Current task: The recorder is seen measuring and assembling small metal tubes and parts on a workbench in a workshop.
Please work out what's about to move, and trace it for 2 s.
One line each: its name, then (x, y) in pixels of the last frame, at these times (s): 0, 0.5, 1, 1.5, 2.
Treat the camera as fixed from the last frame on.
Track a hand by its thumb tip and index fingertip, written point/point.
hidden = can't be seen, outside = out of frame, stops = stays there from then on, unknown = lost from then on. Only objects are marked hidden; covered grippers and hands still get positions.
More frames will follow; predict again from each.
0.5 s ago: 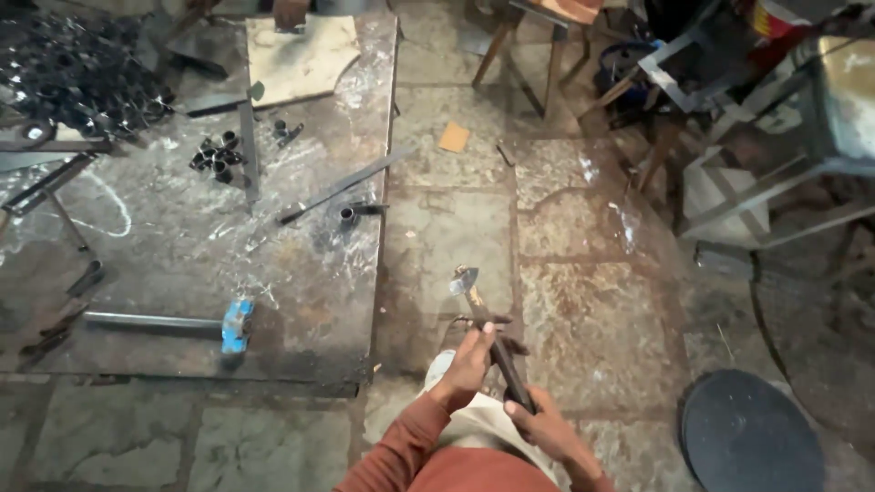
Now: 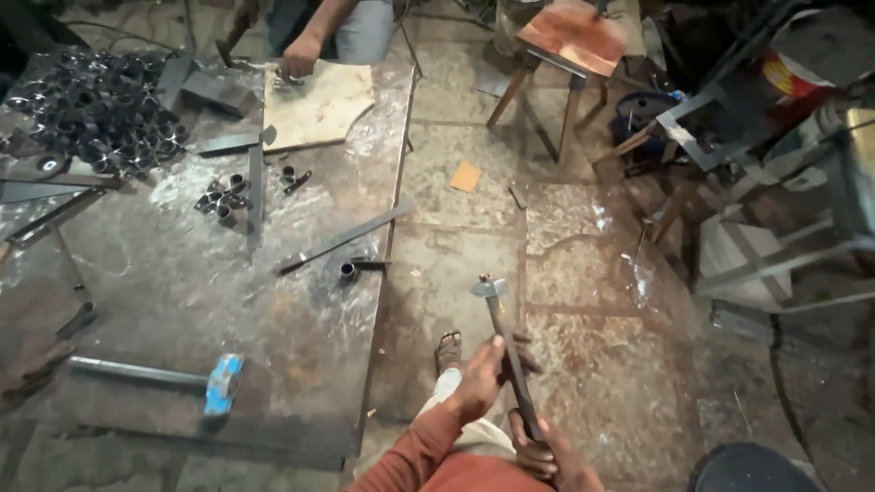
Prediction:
hammer with dark wooden handle: (509, 353) (459, 241) (458, 190) (478, 130) (473, 138)
left hand: (500, 338)/(527, 343) (411, 195)/(433, 189) (409, 156)/(414, 151) (442, 105)/(423, 94) (440, 117)/(419, 112)
right hand: (541, 419)/(525, 438) (495, 279)/(481, 308) (487, 224)/(493, 230) (519, 164)/(523, 170) (515, 160)/(510, 170)

